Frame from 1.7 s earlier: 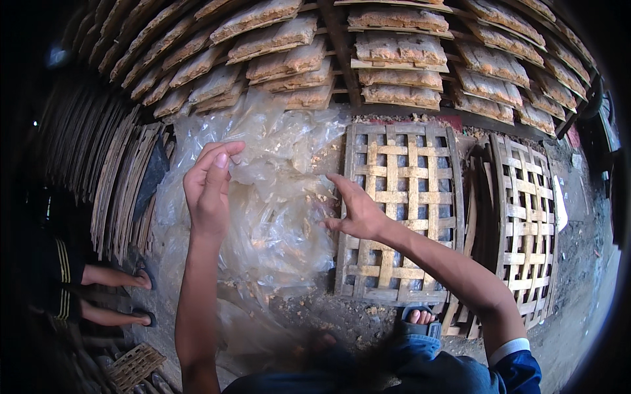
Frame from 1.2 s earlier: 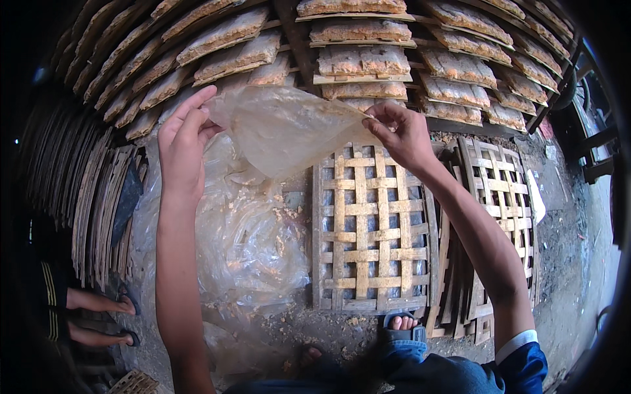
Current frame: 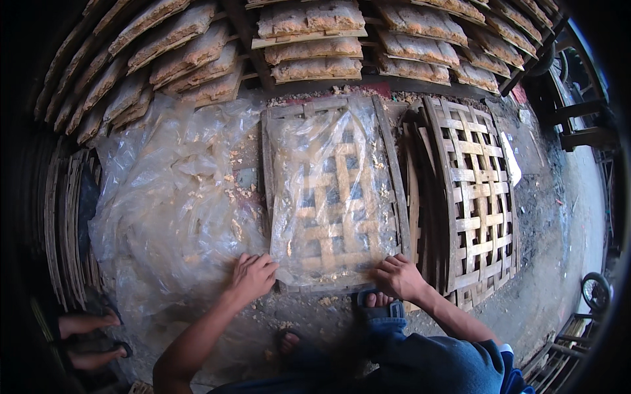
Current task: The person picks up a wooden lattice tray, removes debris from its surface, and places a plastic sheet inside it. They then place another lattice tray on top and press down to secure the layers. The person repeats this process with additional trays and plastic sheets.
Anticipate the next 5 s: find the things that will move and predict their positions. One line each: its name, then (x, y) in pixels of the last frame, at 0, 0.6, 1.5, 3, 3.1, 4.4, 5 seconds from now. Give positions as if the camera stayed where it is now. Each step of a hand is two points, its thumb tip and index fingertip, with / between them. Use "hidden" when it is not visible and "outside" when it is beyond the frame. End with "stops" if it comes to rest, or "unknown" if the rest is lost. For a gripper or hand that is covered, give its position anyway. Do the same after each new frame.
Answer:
translucent plastic sheet: (327, 195) (329, 197) (322, 195) (87, 314) (86, 307) (132, 184) (111, 219)
left hand: (271, 275)/(277, 266) (281, 283)/(290, 271) (245, 137)/(237, 127) (42, 260)/(39, 251) (44, 256)/(41, 246) (103, 241)/(103, 241) (93, 212)/(67, 182)
right hand: (379, 281)/(378, 275) (366, 286)/(359, 269) (308, 143)/(306, 128) (73, 262)/(61, 213) (65, 273)/(54, 230) outside (114, 193)/(76, 132)

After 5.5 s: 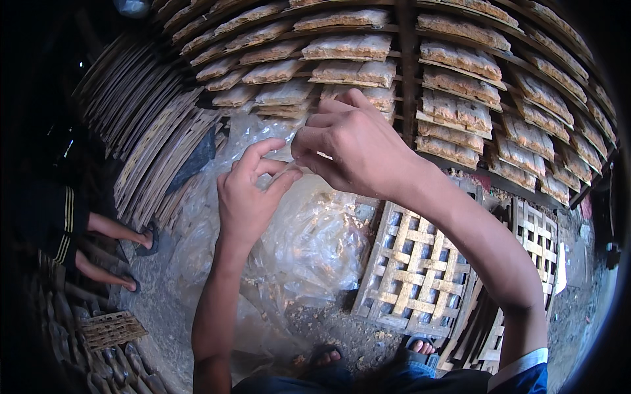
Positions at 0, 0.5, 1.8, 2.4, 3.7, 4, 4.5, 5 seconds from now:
translucent plastic sheet: (311, 197) (337, 179) (398, 159) (421, 150) (469, 241) (454, 221) (470, 150) (443, 222)
left hand: (293, 174)/(280, 148) (287, 181)/(281, 173) (328, 192)/(320, 190) (276, 189)/(273, 181) (414, 259)/(417, 256) (390, 186)/(393, 180) (372, 84)/(374, 73) (361, 260)/(369, 254)
right hand: (306, 168)/(310, 151) (357, 117)/(356, 110) (444, 75)/(453, 62) (499, 61)/(501, 56) (454, 284)/(458, 257) (509, 252)/(511, 242) (552, 160)/(556, 146) (483, 280)/(487, 270)

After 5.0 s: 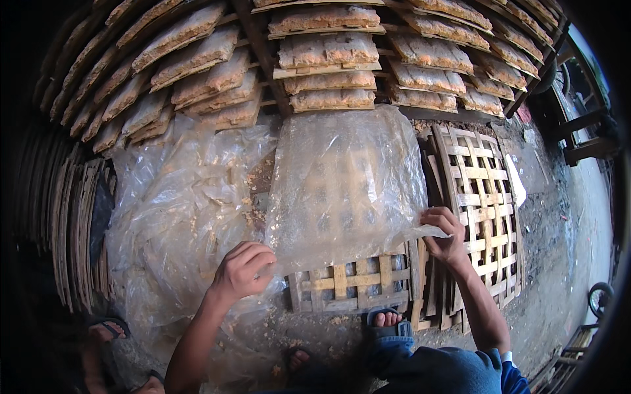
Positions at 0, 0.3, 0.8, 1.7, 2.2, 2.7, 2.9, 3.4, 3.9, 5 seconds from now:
translucent plastic sheet: (345, 187) (344, 209) (348, 226) stops
left hand: (267, 266)/(269, 259) (292, 302)/(299, 296) (294, 314)/(293, 304) (294, 303)/(298, 293) (291, 301)/(296, 291) (291, 296)/(297, 289) (289, 295)/(295, 287) (287, 290)/(292, 283) (288, 291)/(295, 286) (288, 279)/(296, 274)
right hand: (423, 232)/(424, 221) (416, 265)/(411, 252) (422, 275)/(417, 262) (446, 233)/(461, 212) (460, 209)/(456, 193) (461, 212)/(460, 205) (484, 203)/(487, 201) (471, 217)/(472, 201) (462, 217)/(458, 208) (446, 228)/(461, 219)

